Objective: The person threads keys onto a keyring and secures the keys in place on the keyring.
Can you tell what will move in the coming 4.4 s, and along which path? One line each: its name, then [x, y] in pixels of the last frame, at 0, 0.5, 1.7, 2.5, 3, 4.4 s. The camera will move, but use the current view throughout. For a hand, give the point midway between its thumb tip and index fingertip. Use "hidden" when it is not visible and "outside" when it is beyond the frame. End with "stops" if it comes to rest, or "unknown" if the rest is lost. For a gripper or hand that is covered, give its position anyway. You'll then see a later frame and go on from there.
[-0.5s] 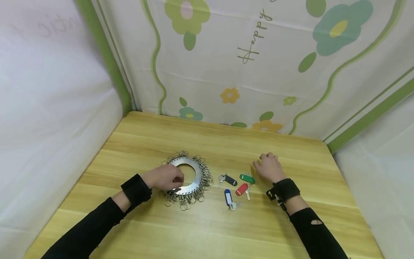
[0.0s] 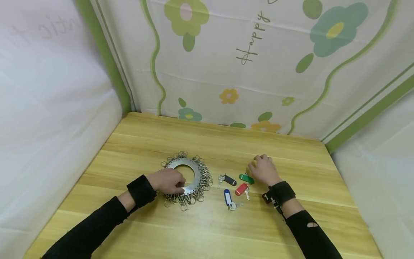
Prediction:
metal keyring disc with small rings: [184, 177] [183, 177] [184, 159] [180, 153] [176, 154] [179, 161]
left hand: [181, 193] [181, 195] [183, 176] [182, 168] [180, 169] [183, 175]
right hand: [253, 163] [254, 164] [258, 166] [257, 167] [254, 166] [240, 171]

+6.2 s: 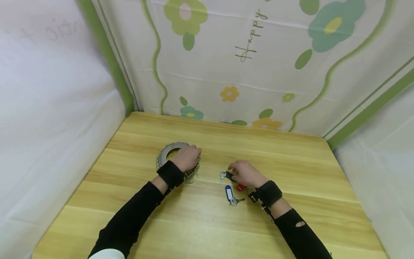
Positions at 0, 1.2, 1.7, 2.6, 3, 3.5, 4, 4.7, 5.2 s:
key with black tag: [227, 176] [227, 177] [229, 170] [223, 164] [221, 161] [212, 158] [217, 164] [213, 163] [208, 165]
left hand: [199, 159] [200, 160] [203, 157] [203, 157] [203, 157] [204, 157] [207, 159] [207, 160] [205, 156]
right hand: [230, 175] [225, 175] [228, 165] [230, 162] [222, 159] [216, 153] [212, 157] [209, 156] [206, 157]

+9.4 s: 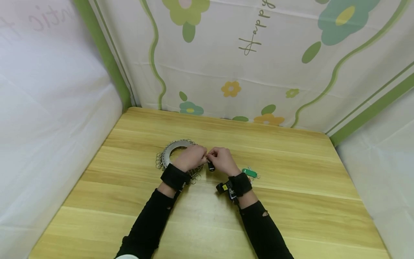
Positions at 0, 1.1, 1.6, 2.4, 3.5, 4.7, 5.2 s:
key with black tag: [211, 165] [213, 163] [213, 164] [215, 158] [215, 162] stops

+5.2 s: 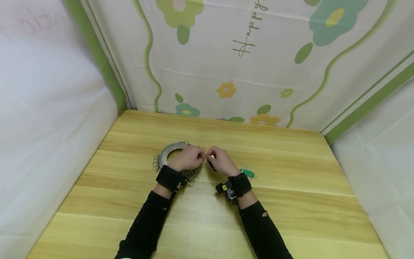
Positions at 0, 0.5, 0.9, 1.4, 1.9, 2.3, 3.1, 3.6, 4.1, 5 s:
key with black tag: [211, 163] [211, 163] [212, 164] [213, 167] [215, 158] [214, 154] [208, 151] [211, 151] stops
left hand: [204, 160] [206, 160] [205, 161] [205, 162] [206, 163] [202, 162] [197, 163] [196, 164] [198, 166] [200, 167]
right hand: [206, 158] [207, 157] [207, 158] [206, 160] [209, 160] [211, 156] [207, 154] [211, 150] [239, 162] [253, 176]

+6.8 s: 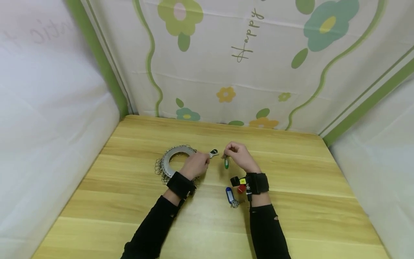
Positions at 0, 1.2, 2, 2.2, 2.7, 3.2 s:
key with green tag: [226, 162] [216, 169] stops
right hand: [224, 153] [209, 164] [208, 162] stops

